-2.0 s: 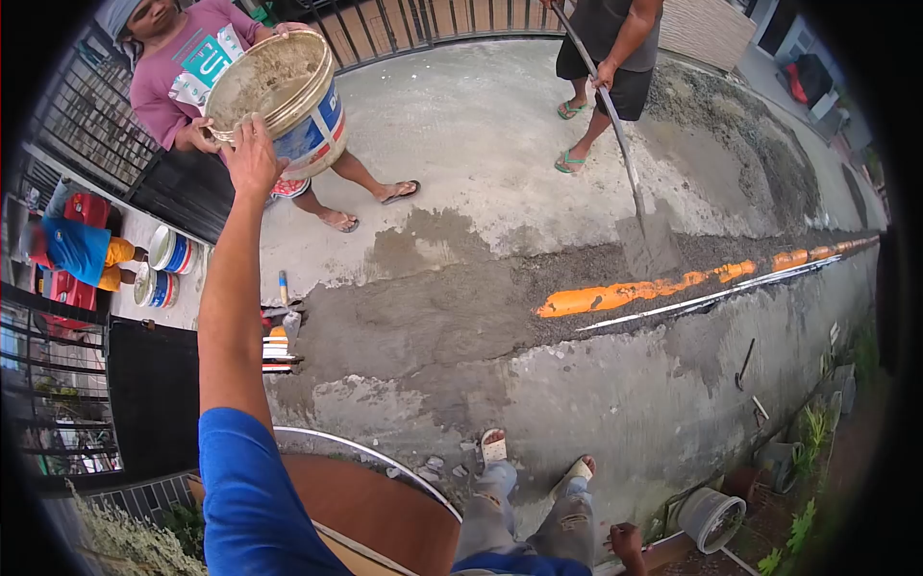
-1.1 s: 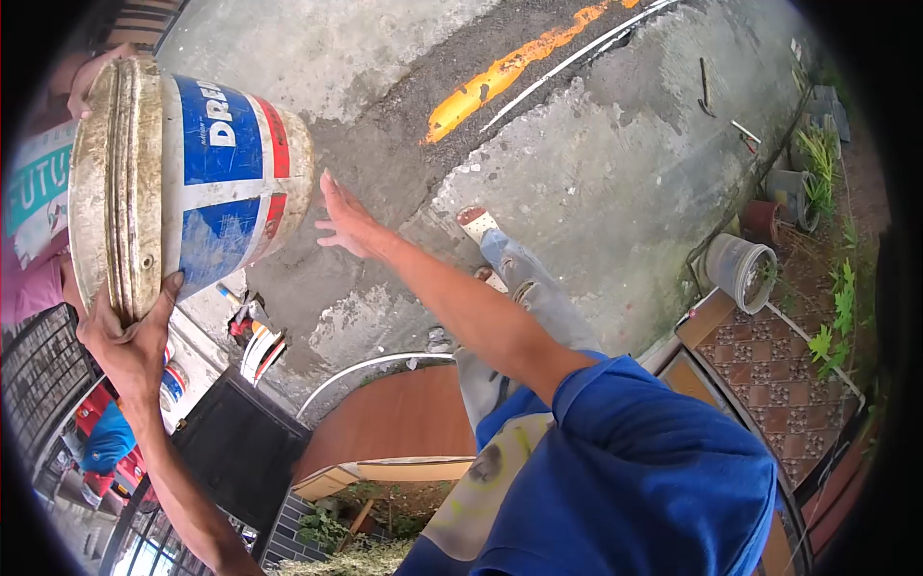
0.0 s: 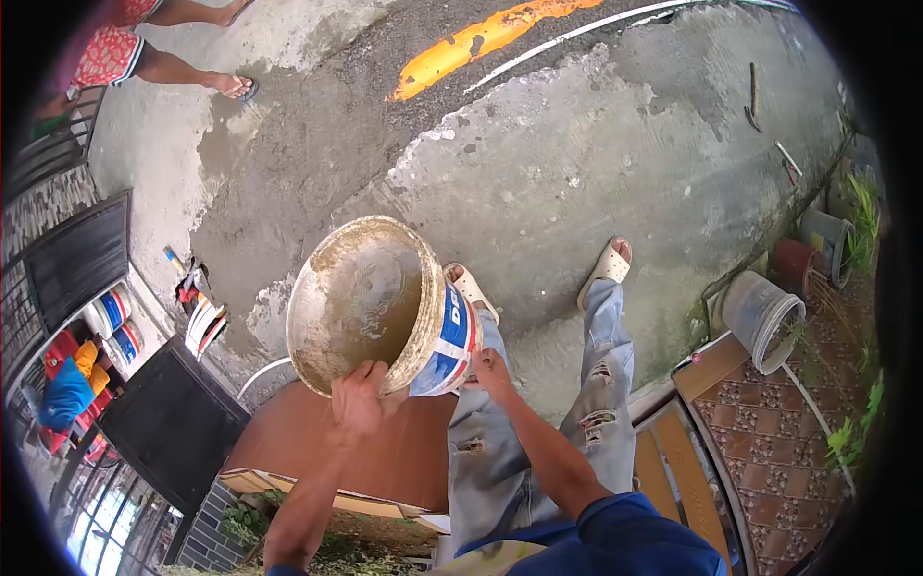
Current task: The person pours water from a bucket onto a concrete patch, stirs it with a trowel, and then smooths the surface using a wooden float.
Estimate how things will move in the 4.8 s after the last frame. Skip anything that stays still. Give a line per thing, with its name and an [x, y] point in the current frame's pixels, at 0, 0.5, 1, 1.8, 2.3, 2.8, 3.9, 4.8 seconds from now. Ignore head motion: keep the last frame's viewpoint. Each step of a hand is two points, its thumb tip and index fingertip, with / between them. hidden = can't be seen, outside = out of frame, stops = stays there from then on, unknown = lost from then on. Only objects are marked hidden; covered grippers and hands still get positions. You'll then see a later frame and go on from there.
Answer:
dirty white bucket with blue and red label: [378, 310] [500, 250] [671, 172] [778, 190] [767, 110] hidden outside outside
left hand: [404, 384]/[384, 374] [525, 292]/[505, 271] [700, 187]/[694, 161] [817, 239]/[817, 218] [792, 112]/[788, 102] unknown
right hand: [473, 343]/[475, 356] [568, 281]/[563, 303] [686, 234]/[658, 247] [761, 274]/[734, 278] [767, 164]/[737, 162] [802, 98]/[778, 84] outside/[722, 12] outside

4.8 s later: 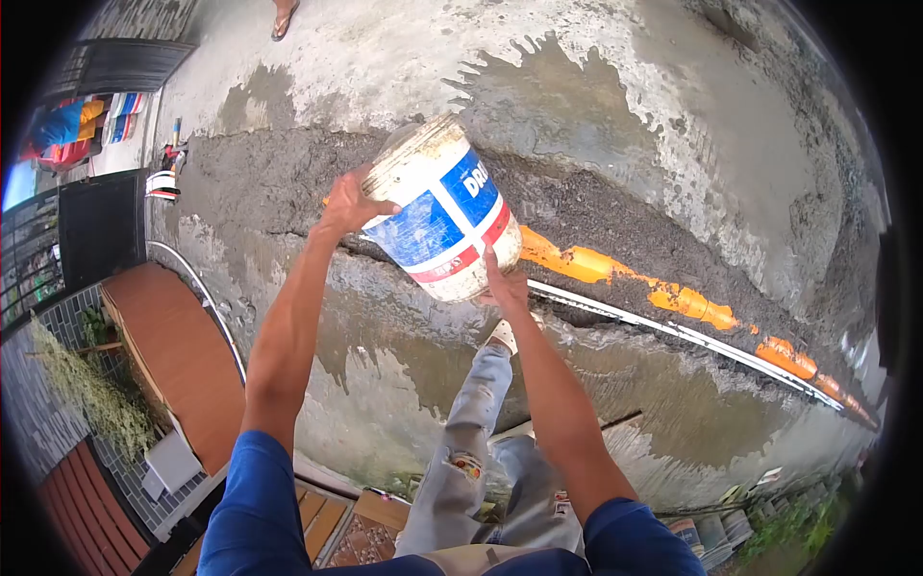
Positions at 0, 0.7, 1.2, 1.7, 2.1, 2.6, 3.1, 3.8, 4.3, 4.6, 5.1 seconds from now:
dirty white bucket with blue and red label: [440, 213] [481, 213] [710, 299] [787, 400] [740, 493] [701, 495] [805, 463] [778, 514] [806, 481] [817, 466] [840, 486]
left hand: [397, 206]/[380, 173] [436, 184]/[442, 146] [729, 264]/[737, 235] [794, 427]/[804, 419] [752, 520]/[761, 516] [725, 495]/[722, 489] [813, 470]/[815, 470] [791, 529]/[794, 528] unknown
right hand: [485, 246]/[501, 262] [491, 274]/[482, 285] [689, 347]/[655, 345] [738, 437]/[721, 420] [681, 527]/[673, 517] [669, 522]/[653, 522] [785, 471]/[782, 463] [750, 526]/[746, 516] unknown

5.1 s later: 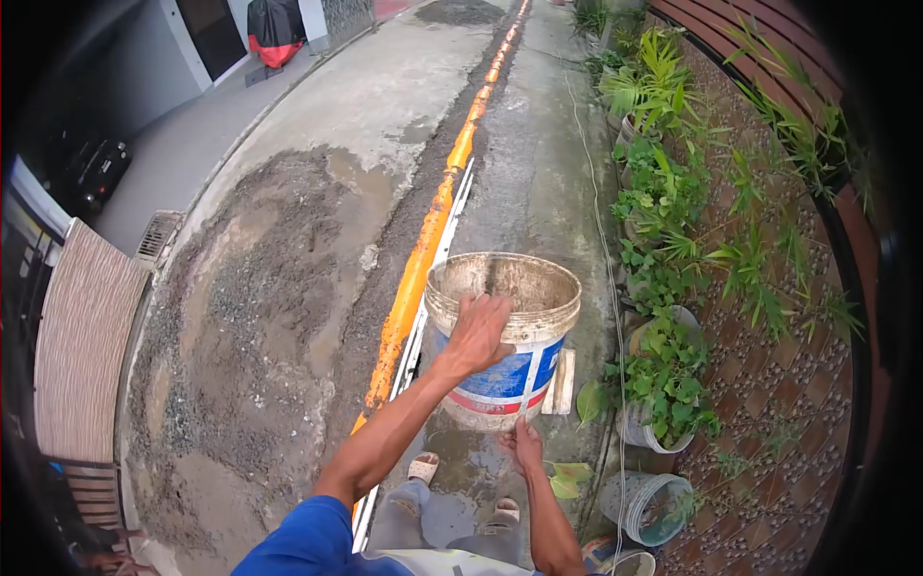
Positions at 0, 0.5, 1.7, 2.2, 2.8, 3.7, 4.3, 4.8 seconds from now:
dirty white bucket with blue and red label: [502, 338] outside outside hidden hidden hidden hidden hidden
left hand: [508, 345]/[502, 308] [427, 575]/[422, 575] outside outside unknown
right hand: [523, 413]/[514, 423] [502, 481]/[496, 486] outside outside unknown

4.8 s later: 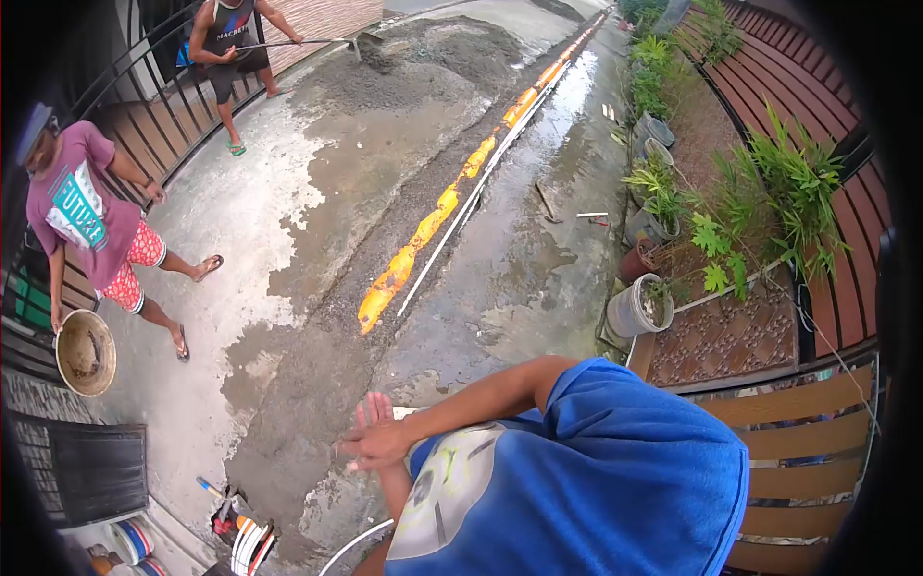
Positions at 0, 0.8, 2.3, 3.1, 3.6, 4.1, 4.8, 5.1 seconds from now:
wooden float: [607, 112] [607, 112] [607, 112] [607, 112] [607, 112] [606, 111] [637, 104] [622, 99]
left hand: [334, 435]/[359, 400] [492, 383]/[482, 388] [625, 156]/[617, 157] [601, 101]/[599, 104] [625, 121]/[621, 122] [634, 124]/[627, 125] [632, 108]/[632, 114] [625, 116]/[624, 122]
right hand: [356, 468]/[343, 443] [612, 382]/[611, 393] [650, 167]/[649, 173] [658, 134]/[660, 140] [626, 118]/[626, 119] [607, 113]/[606, 113] [640, 107]/[635, 106] [635, 100]/[630, 99]

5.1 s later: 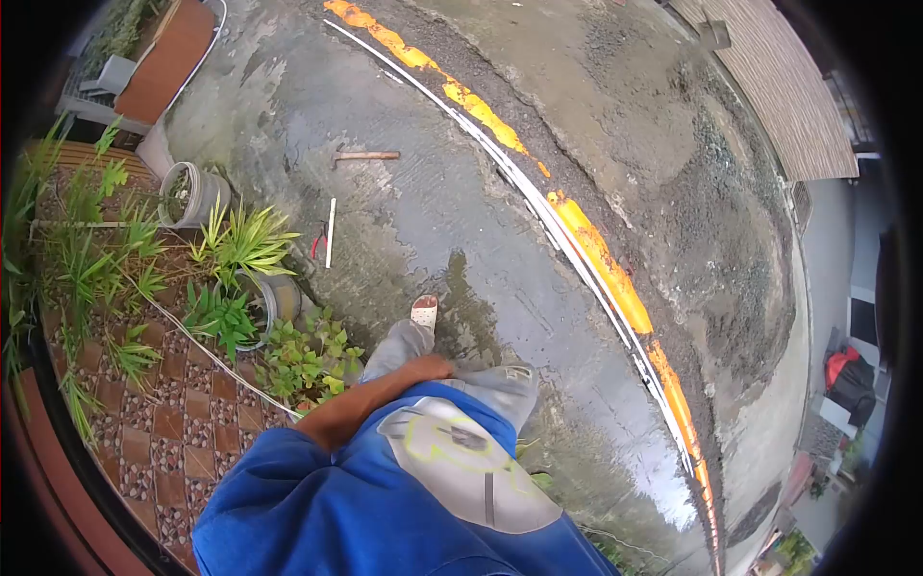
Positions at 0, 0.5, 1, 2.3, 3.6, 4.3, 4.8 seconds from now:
wooden float: [542, 461] [543, 269] outside outside outside outside outside
left hand: [449, 385]/[441, 377] [400, 212]/[410, 216] [392, 40]/[396, 50] outside outside outside outside
right hand: [523, 492]/[537, 486] [548, 275]/[564, 271] outside outside outside outside outside

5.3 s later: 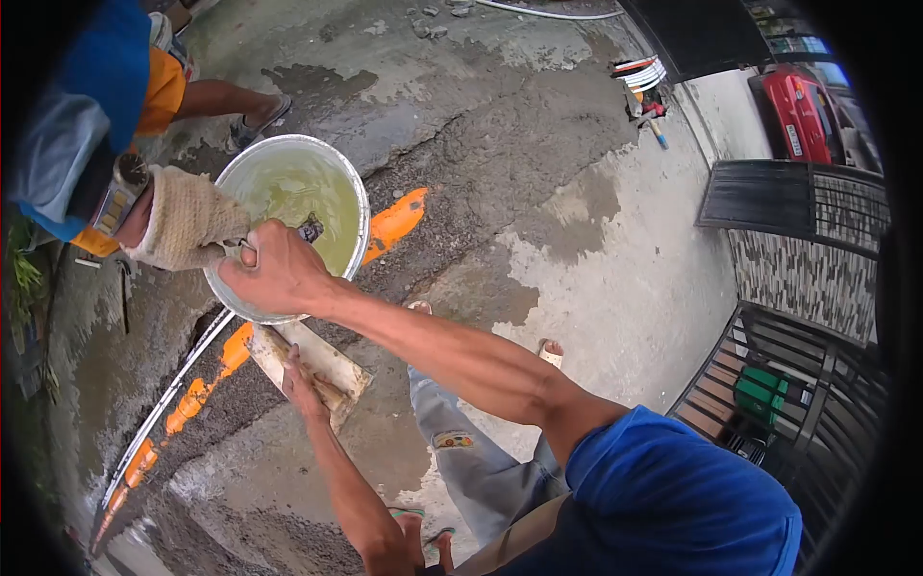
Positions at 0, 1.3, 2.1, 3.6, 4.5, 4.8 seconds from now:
wooden float: [307, 372] [585, 352] [566, 340] [529, 384] [460, 471] [422, 482]
white water bucket with wire handle: [288, 223] [597, 284] [610, 267] [560, 305] [445, 400] [416, 422]
left hand: [285, 354]/[298, 343] [595, 328]/[578, 321] [580, 322]/[567, 311] [550, 366]/[530, 362] [463, 452]/[447, 449] [420, 467]/[406, 458]
right hand: [233, 262]/[267, 270] [650, 309]/[658, 314] [654, 306]/[660, 306] [605, 361]/[621, 366] [494, 461]/[511, 454] [452, 477]/[469, 472]

